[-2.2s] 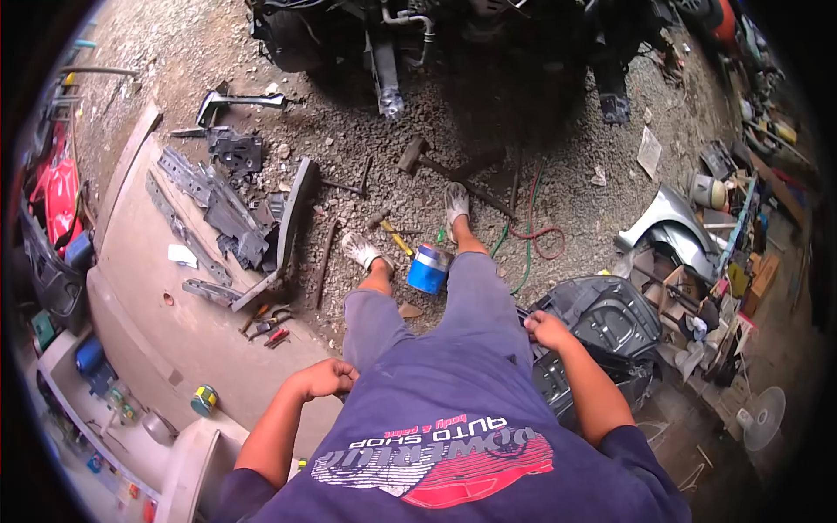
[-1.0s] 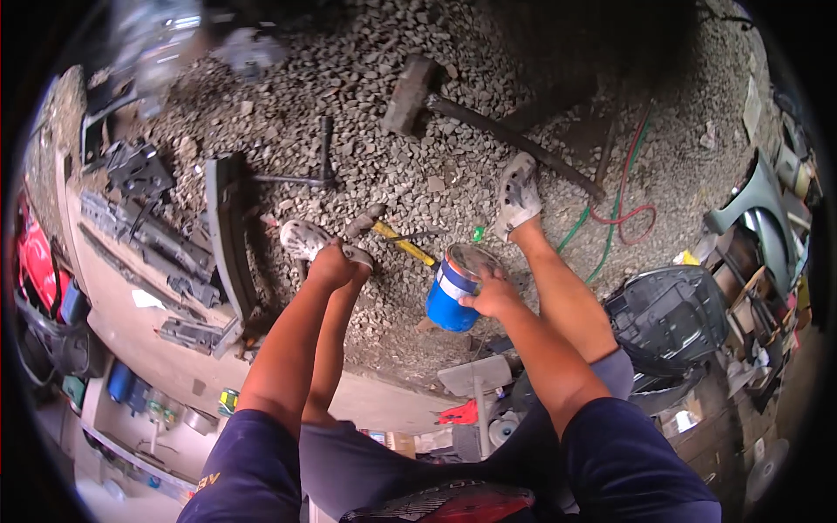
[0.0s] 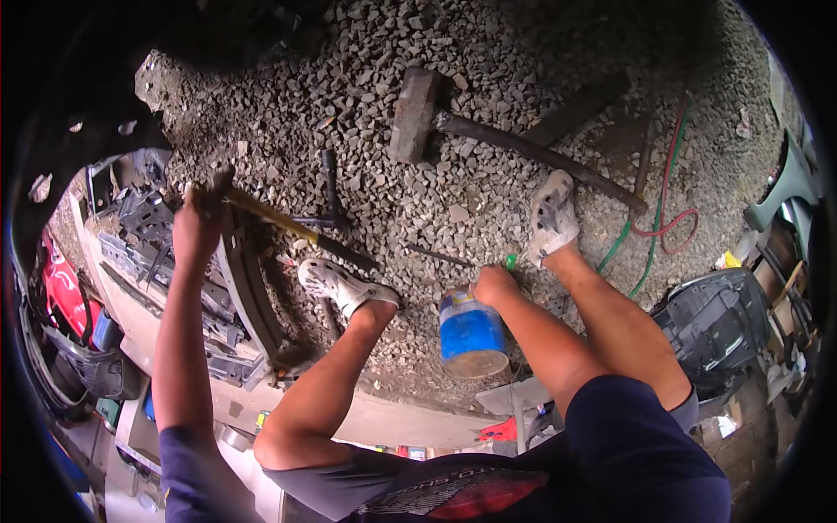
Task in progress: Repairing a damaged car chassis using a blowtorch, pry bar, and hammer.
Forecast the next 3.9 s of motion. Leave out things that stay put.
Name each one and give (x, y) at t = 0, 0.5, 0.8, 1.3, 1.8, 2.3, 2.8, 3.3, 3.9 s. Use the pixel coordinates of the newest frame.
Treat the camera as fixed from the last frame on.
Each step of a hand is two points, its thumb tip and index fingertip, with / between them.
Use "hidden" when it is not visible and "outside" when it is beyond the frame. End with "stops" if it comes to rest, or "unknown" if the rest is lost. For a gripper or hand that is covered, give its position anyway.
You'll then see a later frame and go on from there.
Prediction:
blue paint can: (471, 333) (472, 314) stops
left hand: (221, 196)/(208, 197) (288, 459)/(271, 442) outside outside outside outside outside outside outside
right hand: (473, 287)/(483, 283) (657, 363)/(665, 341) outside outside unknown

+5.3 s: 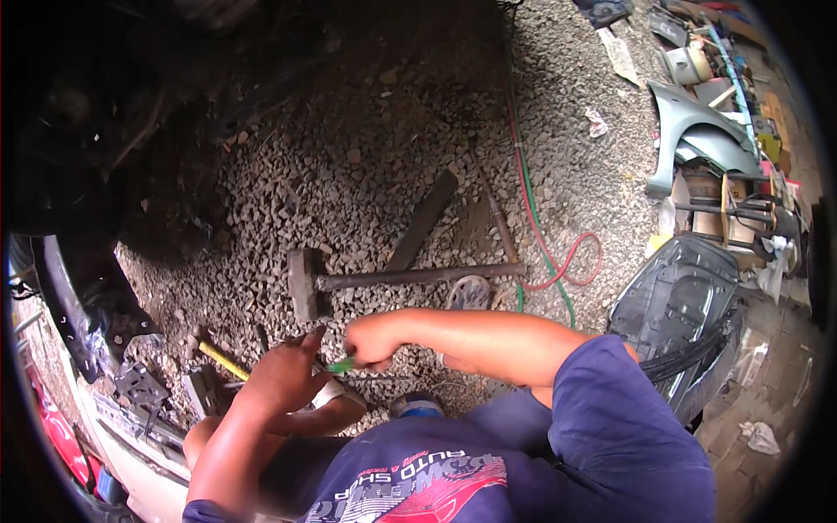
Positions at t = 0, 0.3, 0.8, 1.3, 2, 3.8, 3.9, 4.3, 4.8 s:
green lighter: (340, 366) (317, 345) (230, 428) (246, 421) (257, 482) (148, 446) (146, 448) (138, 439) (113, 442)
blowtorch with red and green hoses: (501, 225) (501, 225) (503, 214) (612, 161) (253, 482) (296, 446) (295, 446) (299, 458) (309, 487)
left hand: (327, 373)/(317, 330) (312, 360)/(307, 346) (241, 444)/(235, 443) (230, 422)/(235, 415) (281, 497)/(258, 457) (137, 450)/(128, 430) (136, 450)/(128, 431) (129, 441)/(123, 431) (98, 430)/(96, 424)
right hand: (362, 365)/(371, 366) (460, 265)/(465, 251) (503, 242)/(510, 229) (599, 181)/(602, 167) (319, 455)/(311, 443) (388, 453)/(362, 427) (387, 454)/(362, 427) (394, 460)/(367, 432) (395, 472)/(367, 449)

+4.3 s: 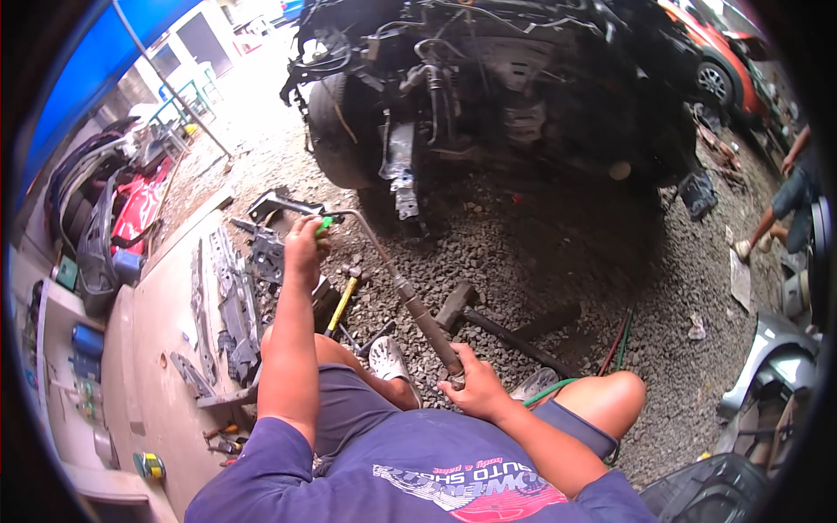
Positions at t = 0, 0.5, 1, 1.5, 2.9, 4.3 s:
green lighter: (323, 226) (290, 213) (346, 221) (341, 219) (299, 286) (452, 325)
blowtorch with red and green hoses: (417, 307) (408, 322) (440, 306) (431, 307) (479, 288) (469, 293)
left hand: (321, 218)/(321, 215) (295, 198)/(297, 197) (329, 203)/(355, 210) (333, 196)/(351, 211) (317, 296)/(308, 291) (474, 330)/(468, 323)
right hand: (442, 384)/(452, 347) (436, 390)/(442, 354) (446, 376)/(460, 341) (445, 378)/(457, 343) (465, 376)/(471, 375) (453, 372)/(459, 371)

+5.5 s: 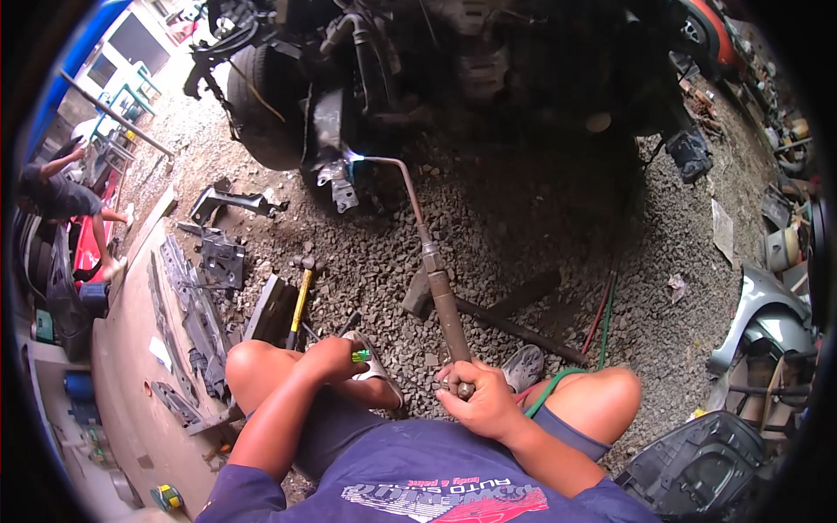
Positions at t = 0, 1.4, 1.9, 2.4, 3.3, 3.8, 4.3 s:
green lighter: (360, 356) (417, 335) (450, 309) (439, 312) (414, 315) (424, 317) (439, 310)
blowtorch with red and green hoses: (442, 290) (425, 286) (440, 279) (441, 285) (425, 295) (425, 296) (434, 292)
left hand: (364, 369)/(360, 348) (429, 354)/(411, 301) (460, 330)/(435, 305) (457, 330)/(436, 296) (440, 328)/(436, 312) (449, 329)/(434, 322) (463, 326)/(452, 327)
right hand: (441, 393)/(452, 391) (433, 394)/(442, 390) (455, 382)/(458, 382) (447, 384)/(451, 381) (429, 384)/(430, 369) (433, 407)/(425, 387) (469, 384)/(458, 366)

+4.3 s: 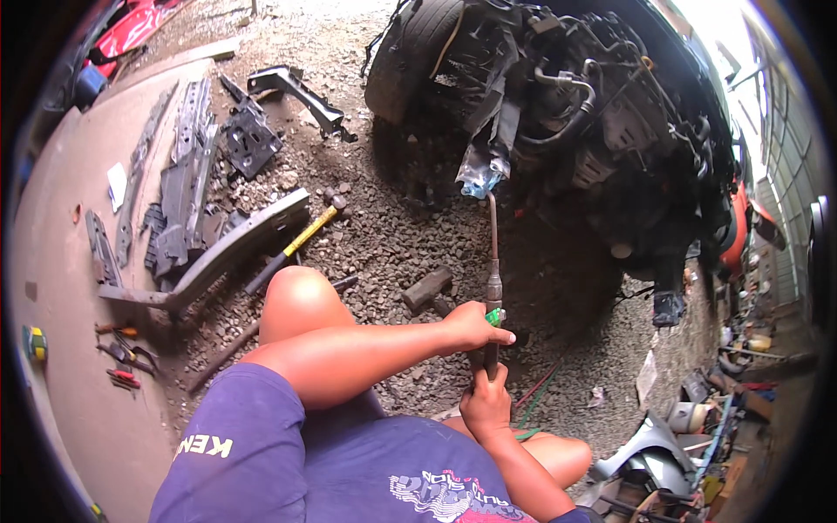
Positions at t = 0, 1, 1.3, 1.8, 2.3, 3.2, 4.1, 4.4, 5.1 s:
green lighter: (494, 316) (519, 296) (517, 303) (514, 299) (513, 297) (514, 301) (510, 313) stops
blowtorch with red and green hoses: (493, 301) (513, 274) (512, 281) (509, 279) (509, 275) (507, 277) (505, 290) stops
left hand: (512, 337)/(494, 334) (542, 312)/(519, 317) (536, 321)/(511, 327) (535, 317)/(509, 329) (533, 314)/(508, 327) (529, 319)/(509, 326) (526, 332)/(506, 340) stops
right hand: (474, 387)/(475, 368) (511, 383)/(509, 366) (508, 385)/(508, 372) (507, 389)/(507, 372) (500, 386)/(504, 368) (486, 384)/(498, 373) (483, 392)/(493, 381) stops

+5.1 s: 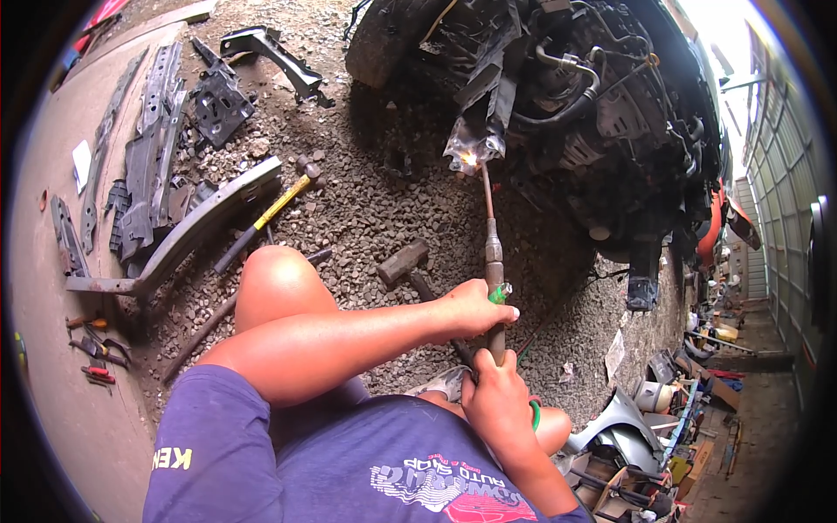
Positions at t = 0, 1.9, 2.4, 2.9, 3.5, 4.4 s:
green lighter: (498, 294) (501, 281) stops
left hand: (513, 314)/(492, 319) (518, 304)/(501, 304) stops

